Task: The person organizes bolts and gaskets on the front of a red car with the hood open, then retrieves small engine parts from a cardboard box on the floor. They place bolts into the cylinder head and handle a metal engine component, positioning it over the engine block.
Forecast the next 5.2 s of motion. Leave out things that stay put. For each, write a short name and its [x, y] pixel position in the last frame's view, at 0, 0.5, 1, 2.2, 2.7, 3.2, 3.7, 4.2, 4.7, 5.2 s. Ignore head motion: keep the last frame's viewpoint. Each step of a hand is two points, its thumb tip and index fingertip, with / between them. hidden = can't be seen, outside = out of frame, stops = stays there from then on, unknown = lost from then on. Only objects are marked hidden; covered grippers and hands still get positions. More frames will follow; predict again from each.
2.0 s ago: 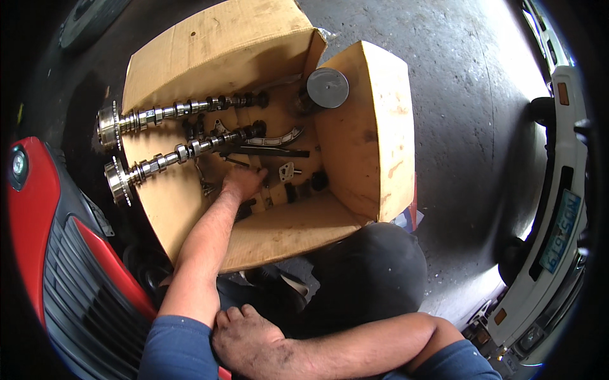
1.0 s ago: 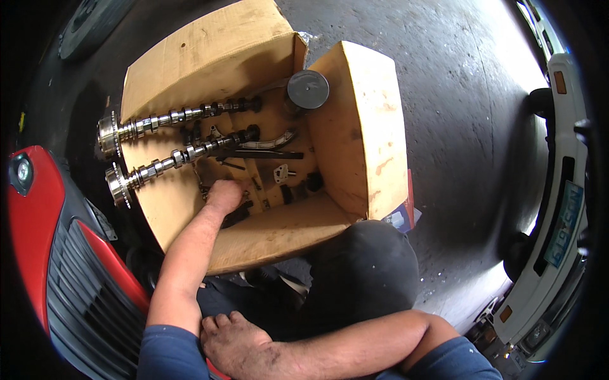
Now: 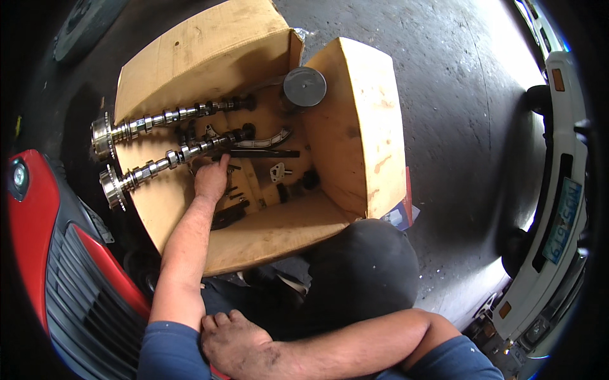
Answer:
left hand: [225, 173]/[225, 157] [219, 175]/[213, 169] [211, 155]/[211, 157] [229, 225]/[220, 211] [212, 202]/[215, 192] [220, 201]/[216, 194] [236, 197]/[227, 190] [241, 200]/[229, 193] [255, 199]/[252, 199] [253, 207]/[243, 198]
right hand: [224, 365]/[216, 344] [230, 365]/[218, 344] [227, 362]/[210, 340] [219, 365]/[207, 342] [229, 374]/[206, 342] [210, 353]/[206, 337] [217, 375]/[191, 339] [227, 379]/[201, 347] [227, 368]/[217, 343] [217, 361]/[210, 338]

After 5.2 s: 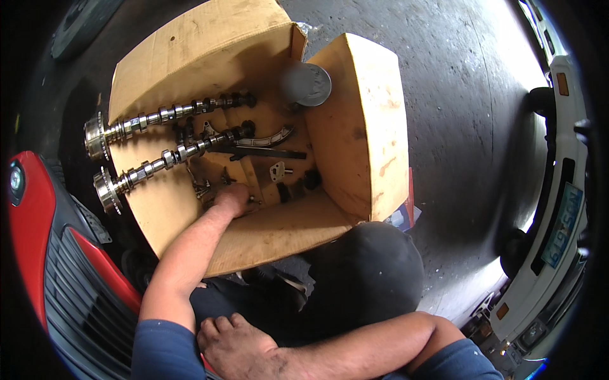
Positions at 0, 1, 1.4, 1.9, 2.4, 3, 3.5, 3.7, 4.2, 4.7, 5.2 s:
handful of dark bolts: hidden hidden hidden hidden [217, 183] [196, 226] [166, 227] [155, 224] [158, 213] [170, 219] [147, 224]
left hand: [252, 205]/[242, 196] [250, 190]/[248, 187] [237, 177]/[232, 169] [304, 152]/[305, 152] [220, 191]/[209, 182] [188, 198]/[200, 196] [158, 223]/[162, 192] [149, 217]/[146, 189] [121, 217]/[149, 179] [133, 210]/[158, 187] [110, 222]/[121, 212]
right hand: [216, 365]/[210, 342] [219, 362]/[218, 345] [213, 366]/[208, 346] [234, 349]/[242, 334] [208, 357]/[205, 344] [217, 332]/[215, 314] [179, 210]/[191, 178] [164, 212]/[180, 192] [175, 223]/[176, 193] [180, 231]/[190, 210] [168, 220]/[169, 215]

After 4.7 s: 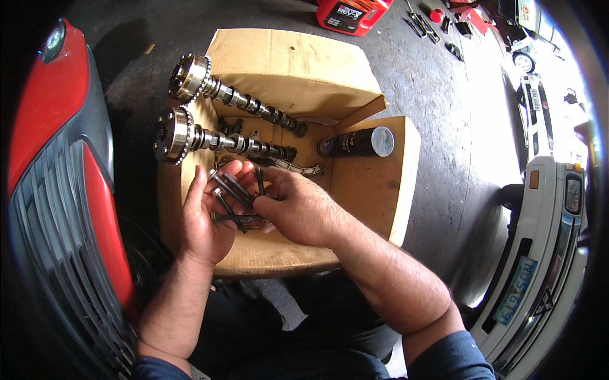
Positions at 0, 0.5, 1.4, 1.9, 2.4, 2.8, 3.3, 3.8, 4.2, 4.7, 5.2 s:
handful of dark bolts: [234, 196] [217, 188] [237, 205] [230, 208] [219, 254] outside hidden hidden hidden hidden hidden
left hand: [193, 168]/[233, 161] [157, 166]/[181, 162] [215, 180]/[247, 178] [220, 183]/[238, 199] [203, 211]/[209, 226] [357, 378]/[357, 379] unknown
right hand: [249, 210]/[253, 196] [263, 192]/[247, 191] [248, 220]/[254, 206] [247, 239]/[246, 208] [247, 276]/[233, 249] outside/[364, 378] unknown

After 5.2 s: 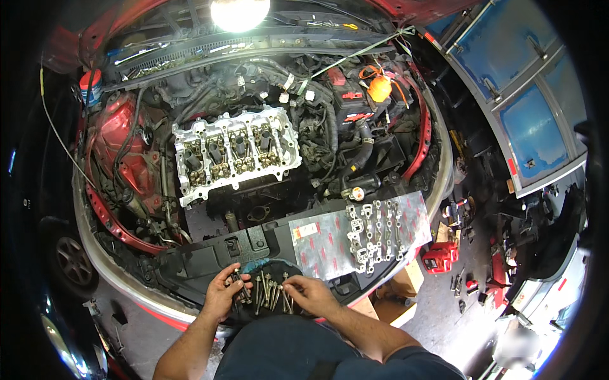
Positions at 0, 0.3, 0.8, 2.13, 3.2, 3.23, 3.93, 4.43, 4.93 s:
handful of dark bolts: [240, 287] [243, 287] [241, 290] [247, 297] [197, 269] [198, 269] [191, 263] stops
single dark bolt: [282, 288] [287, 284] [287, 286] [266, 288] [211, 189] [212, 189] [213, 185] [213, 182] [222, 201]
left hand: [242, 282]/[238, 264] [244, 284]/[242, 267] [242, 285]/[242, 268] [247, 284]/[246, 275] [205, 271]/[209, 274] [207, 271]/[211, 273] [195, 265]/[202, 269] stops
right hand: [285, 289]/[284, 286] [290, 286]/[289, 281] [292, 283]/[291, 282] [274, 301]/[271, 285] [203, 200]/[207, 194] [203, 198]/[207, 191] [213, 190]/[218, 193] [211, 185]/[216, 181] [211, 187]/[215, 186]

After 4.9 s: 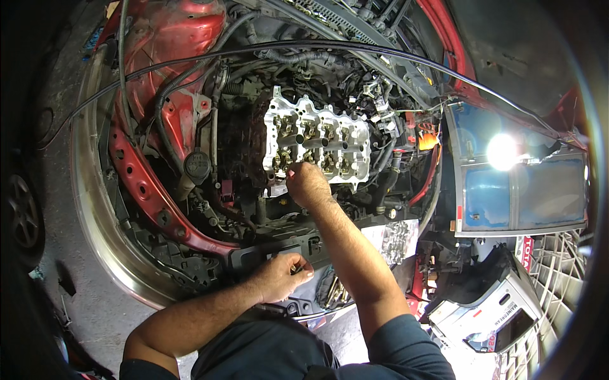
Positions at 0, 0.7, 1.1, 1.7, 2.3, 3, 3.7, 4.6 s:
handful of dark bolts: [296, 269] [278, 275] [270, 295] [266, 292] [260, 302] [260, 304] [266, 303] [266, 302]
single dark bolt: [307, 196] [324, 231] [343, 275] [378, 232] [367, 153] [371, 154] hidden hidden
left hand: [313, 274]/[308, 274] [298, 266]/[295, 268] [287, 284]/[287, 280] [273, 285]/[271, 281] [262, 291]/[260, 291] [261, 295]/[261, 293] [267, 294]/[266, 293] [266, 294]/[266, 293]
right hand: [290, 176]/[292, 175] [333, 234]/[331, 233] [341, 289]/[337, 285] [375, 230]/[376, 225] [367, 156]/[368, 151] [366, 155]/[366, 151] [355, 152]/[359, 151] [359, 148]/[360, 149]

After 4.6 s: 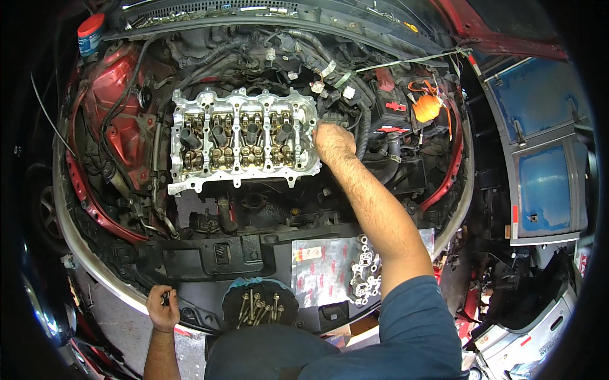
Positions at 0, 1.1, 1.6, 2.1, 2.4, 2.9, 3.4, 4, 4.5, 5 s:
handful of dark bolts: [166, 298] [165, 298] [166, 298] [166, 298] [167, 295] [166, 282] [218, 289] [217, 287] [214, 291] [221, 298]
single dark bolt: hidden [309, 141] [309, 140] [309, 139] [323, 138] [280, 300] [292, 321] hidden hidden hidden
pile of long silver bolts: [260, 309] [260, 309] [260, 309] [260, 309] [260, 309] [260, 309] [260, 309] [248, 294] [259, 301] [263, 308]
left hand: [171, 291]/[168, 290] [169, 291]/[167, 289] [171, 291]/[168, 289] [171, 290]/[168, 289] [171, 288]/[168, 287] [179, 277]/[178, 276] [229, 288]/[218, 282] [226, 288]/[219, 284] [222, 290]/[215, 289] [231, 297]/[226, 288]
right hand: [314, 132]/[322, 135] [310, 148]/[313, 141] [312, 146]/[314, 138] [313, 147]/[316, 137] [332, 138]/[336, 129] [292, 303]/[289, 300] [285, 304]/[282, 300] [249, 314]/[237, 298] [262, 315]/[248, 303] [265, 320]/[251, 303]

